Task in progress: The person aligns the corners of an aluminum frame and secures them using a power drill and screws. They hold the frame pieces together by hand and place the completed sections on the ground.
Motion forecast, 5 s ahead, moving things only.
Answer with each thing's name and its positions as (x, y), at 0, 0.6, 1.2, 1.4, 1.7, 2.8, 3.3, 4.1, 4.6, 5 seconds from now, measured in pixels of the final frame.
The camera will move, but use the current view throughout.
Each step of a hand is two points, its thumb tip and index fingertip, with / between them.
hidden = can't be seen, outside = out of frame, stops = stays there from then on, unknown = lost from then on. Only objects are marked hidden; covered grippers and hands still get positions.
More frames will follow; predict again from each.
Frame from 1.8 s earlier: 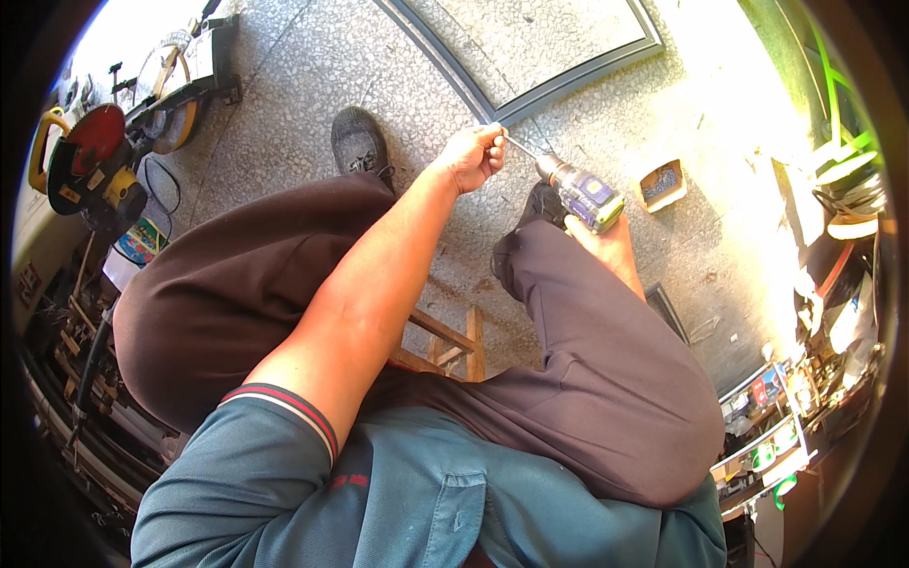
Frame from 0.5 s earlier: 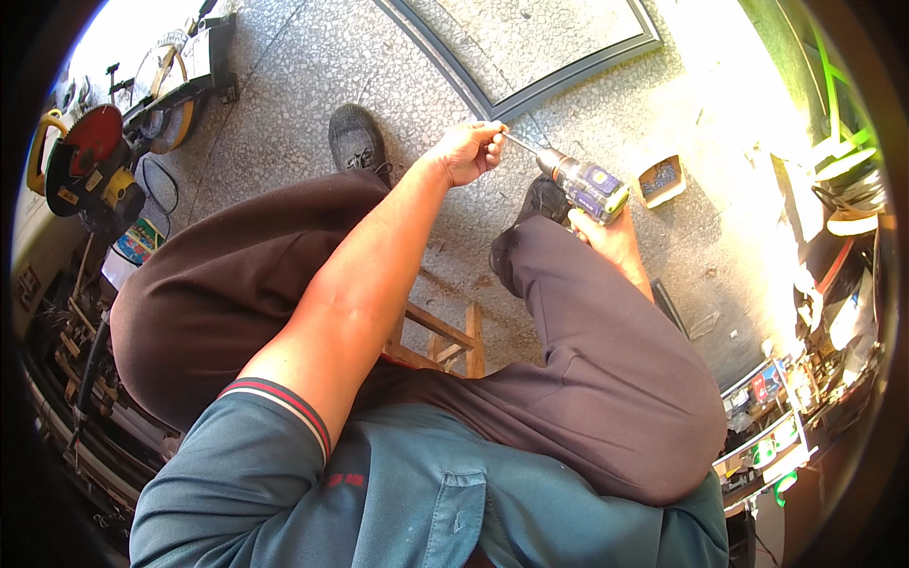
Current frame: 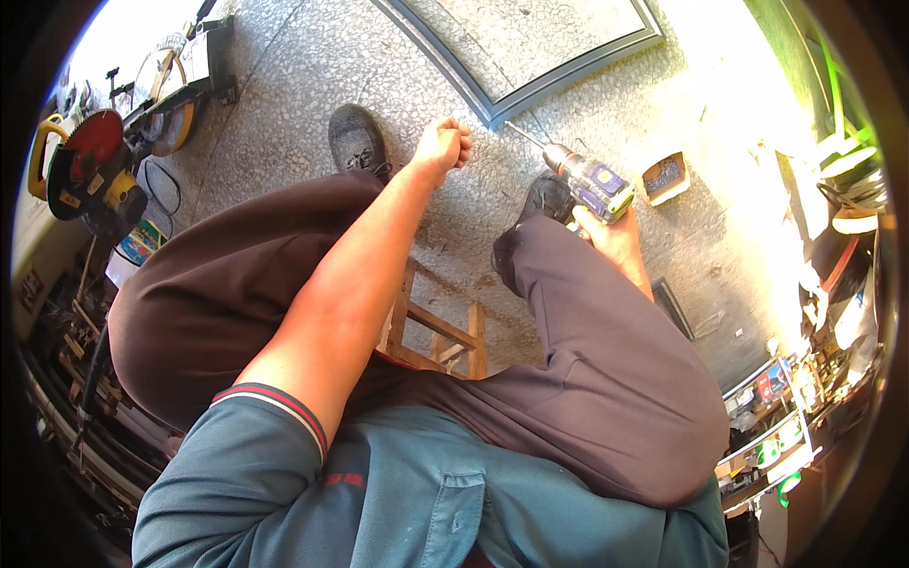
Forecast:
blue and green cordless drill: (595, 186) (586, 208) (618, 162) (619, 147) (622, 148) (663, 160) stops
dark gray rectangular aluminum frame: (523, 40) (503, 31) (501, 22) (496, 24) (495, 20) (550, 15) (548, 15) (547, 26) (544, 26) (511, 12)
small metal screw: (508, 124) (593, 115) (654, 99) (660, 95) (663, 94) (673, 93) stops
left hand: (463, 135)/(470, 135) (472, 84)/(439, 93) (473, 85)/(435, 85) (466, 84)/(440, 87) (479, 82)/(461, 85) (465, 45)/(514, 66) (466, 50)/(519, 68) (467, 57)/(517, 71) (471, 59)/(520, 71) (447, 53)/(474, 70)
right hand: (576, 213)/(579, 202) (574, 232)/(582, 203) (598, 170)/(623, 152) (601, 160)/(626, 147) (608, 162)/(635, 146) (619, 45)/(598, 62) (613, 43)/(597, 68) (612, 54)/(595, 77) (610, 53)/(593, 76) (551, 60)/(536, 72)

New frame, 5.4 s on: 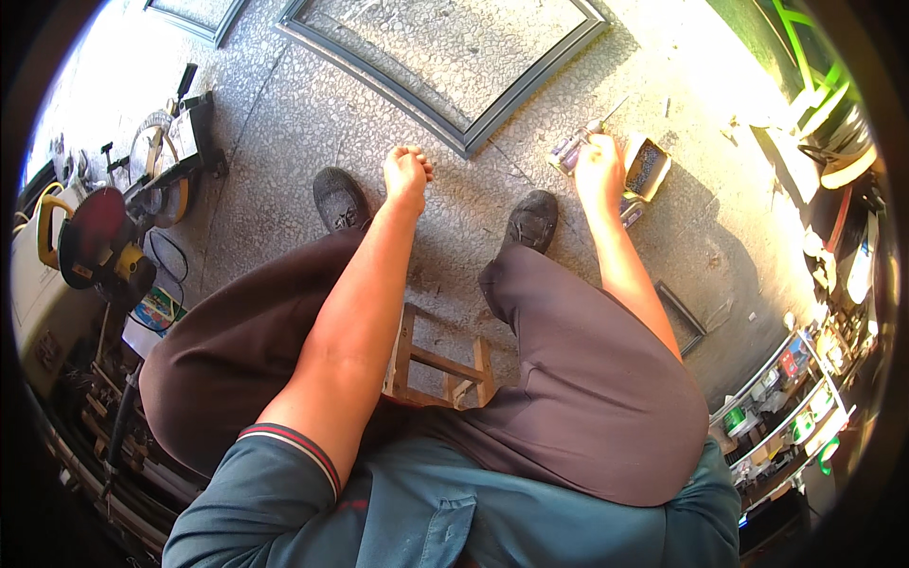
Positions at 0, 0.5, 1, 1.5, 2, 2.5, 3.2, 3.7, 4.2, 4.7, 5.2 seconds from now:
blue and green cordless drill: (574, 156) (581, 159) (559, 199) (545, 191) (540, 180) (534, 174) (513, 143) (490, 148) (562, 137) (555, 169) (558, 170)
dark gray rectangular aluminum frame: (447, 50) (445, 50) (449, 53) (466, 51) (461, 56) (455, 54) (443, 48) (421, 33) (429, 48) stops
small metal screw: (625, 98) (597, 92) (564, 87) (463, 138) (456, 142) (452, 141) hidden hidden hidden hidden hidden
left hand: (413, 153)/(417, 152) (460, 150)/(448, 162) (467, 147)/(453, 156) (472, 150)/(456, 158) (473, 153)/(457, 159) (475, 152)/(459, 158) (476, 154)/(461, 159) (474, 153)/(460, 157) (457, 155)/(459, 158) (468, 157)/(469, 159) (463, 142)/(467, 152)
right hand: (589, 146)/(594, 141) (574, 179)/(592, 162) (556, 219)/(577, 180) (535, 218)/(542, 196) (530, 208)/(538, 198) (527, 200)/(534, 189) (519, 169)/(529, 163) (512, 156)/(517, 149) (553, 168)/(564, 169) (550, 202)/(560, 207) (546, 206)/(545, 198)

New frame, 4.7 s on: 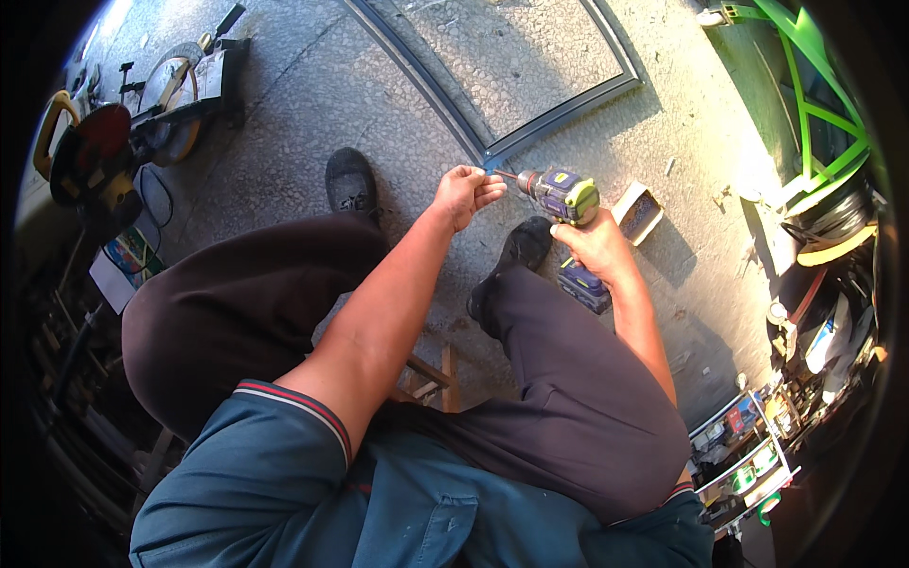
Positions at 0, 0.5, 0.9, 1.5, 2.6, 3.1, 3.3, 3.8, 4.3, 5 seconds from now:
blue and green cordless drill: (568, 202) (570, 203) (569, 201) (557, 203) (541, 188) (504, 153) (487, 148) (503, 156) (504, 168) (553, 252)
dark gray rectangular aluminum frame: (494, 60) (494, 60) (494, 60) (494, 60) (494, 60) (491, 63) (474, 44) (473, 28) (485, 14) (510, 25)
left hand: (484, 171)/(484, 173) (481, 155)/(483, 166) (480, 154)/(486, 165) (484, 155)/(488, 165) (484, 165)/(490, 160) (483, 163)/(480, 174) (482, 172)/(484, 178) (481, 170)/(482, 182) (480, 172)/(481, 177) (480, 145)/(451, 152)
right hand: (558, 230)/(565, 236) (553, 233)/(553, 226) (553, 230)/(553, 223) (550, 231)/(557, 223) (537, 211)/(546, 210) (527, 175)/(534, 171) (521, 170)/(530, 164) (532, 172)/(533, 169) (539, 178)/(535, 175) (547, 275)/(567, 247)

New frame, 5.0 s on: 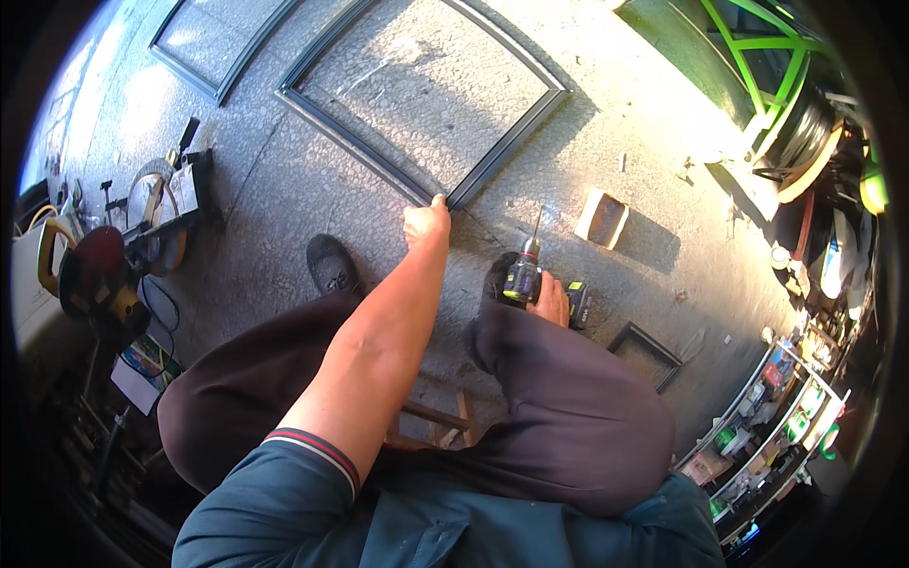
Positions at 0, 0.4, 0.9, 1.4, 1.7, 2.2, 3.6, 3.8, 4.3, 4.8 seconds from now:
dark gray rectangular aluminum frame: (423, 88) (428, 86) (415, 82) (399, 81) (420, 99) (449, 147) (432, 184) (429, 183) (426, 177) (422, 178)
left hand: (438, 200)/(415, 213) (421, 202)/(392, 210) (395, 187)/(366, 195) (373, 167)/(352, 179) (340, 169)/(329, 179) (337, 121)/(316, 127) (402, 210)/(427, 230) (400, 208)/(425, 228) (402, 204)/(429, 225) (407, 205)/(432, 224)
right hand: (533, 303)/(545, 272) (556, 252)/(570, 232) (536, 208)/(548, 190) (536, 193)/(547, 179) (580, 156)/(596, 149) (546, 173)/(541, 183) (483, 188)/(479, 214) (482, 186)/(477, 210) (485, 183)/(480, 207) (487, 184)/(486, 204)

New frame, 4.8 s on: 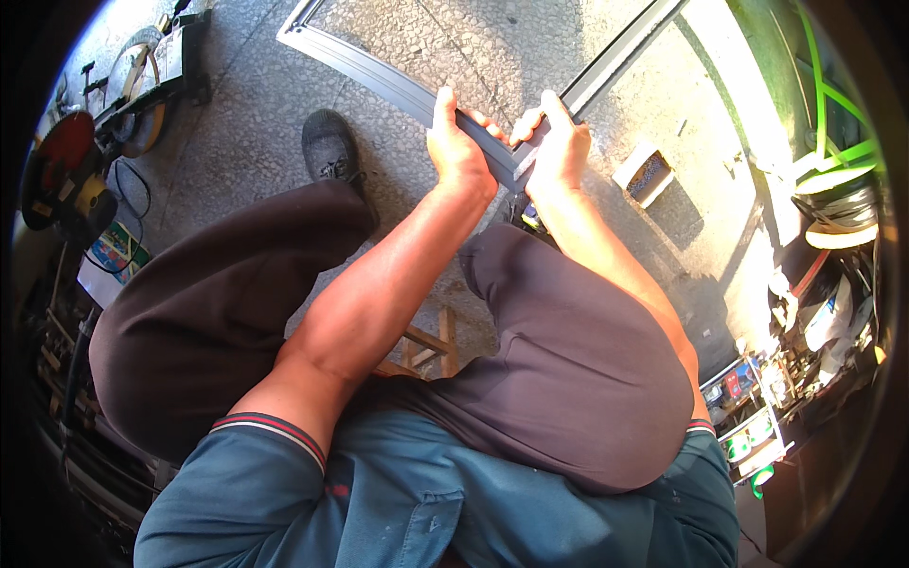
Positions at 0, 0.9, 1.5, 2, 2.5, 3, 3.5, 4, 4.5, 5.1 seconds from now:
blue and green cordless drill: (533, 217) (533, 217) (533, 217) (533, 217) (533, 217) (533, 217) (533, 217) (549, 209) (569, 211) (581, 210)
dark gray rectangular aluminum frame: (483, 60) (476, 34) (476, 9) (468, 26) stops
small metal screw: hidden hidden hidden hidden hidden hidden (534, 162) (502, 166) (489, 158) (485, 138)
left hand: (441, 92)/(467, 120) (424, 85)/(445, 107) (437, 99)/(438, 130) (429, 133)/(430, 154) (445, 144)/(446, 157) (508, 128)/(521, 146) (524, 142)/(540, 154) (502, 161)/(513, 162) (486, 154)/(485, 158) (482, 132)/(482, 134)
right hand: (548, 93)/(541, 115) (509, 88)/(499, 108) (555, 117)/(549, 133) (614, 169)/(619, 165) (625, 171)/(623, 168) (580, 167)/(580, 160) (541, 174)/(545, 161) (559, 230)/(567, 198) (552, 228)/(569, 209) (556, 232)/(558, 218)

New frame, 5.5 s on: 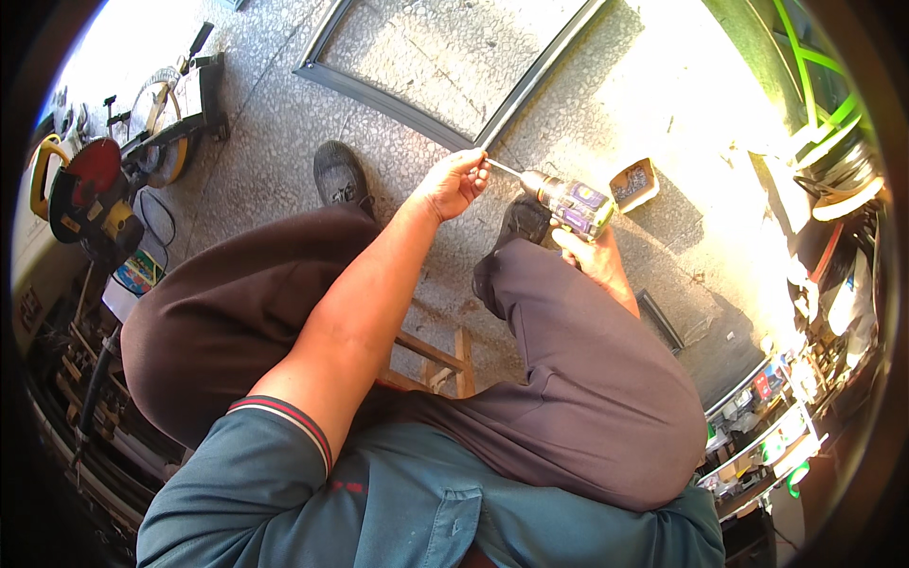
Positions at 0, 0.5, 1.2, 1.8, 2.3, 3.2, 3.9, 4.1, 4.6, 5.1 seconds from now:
blue and green cordless drill: (579, 209) (569, 207) (545, 182) (541, 174) (537, 172) (530, 159) (528, 148) (531, 149) (496, 182) (552, 171)
dark gray rectangular aluminum frame: (449, 54) (449, 54) (449, 54) (449, 54) (449, 54) (450, 66) (451, 65) (452, 63) (444, 45) (443, 31)
left hand: (479, 152)/(482, 155) (482, 154)/(486, 161) (482, 155)/(491, 152) (484, 156)/(493, 150) (482, 156)/(491, 150) (488, 158)/(477, 166) (487, 159)/(474, 164) (489, 159)/(478, 164) (483, 160)/(467, 166) (485, 159)/(470, 168)
right hand: (557, 234)/(557, 224) (554, 234)/(555, 222) (539, 206)/(547, 201) (538, 199)/(547, 193) (535, 198)/(546, 192) (537, 187)/(547, 182) (538, 175)/(548, 173) (540, 176)/(551, 173) (527, 185)/(532, 176) (556, 198)/(565, 189)

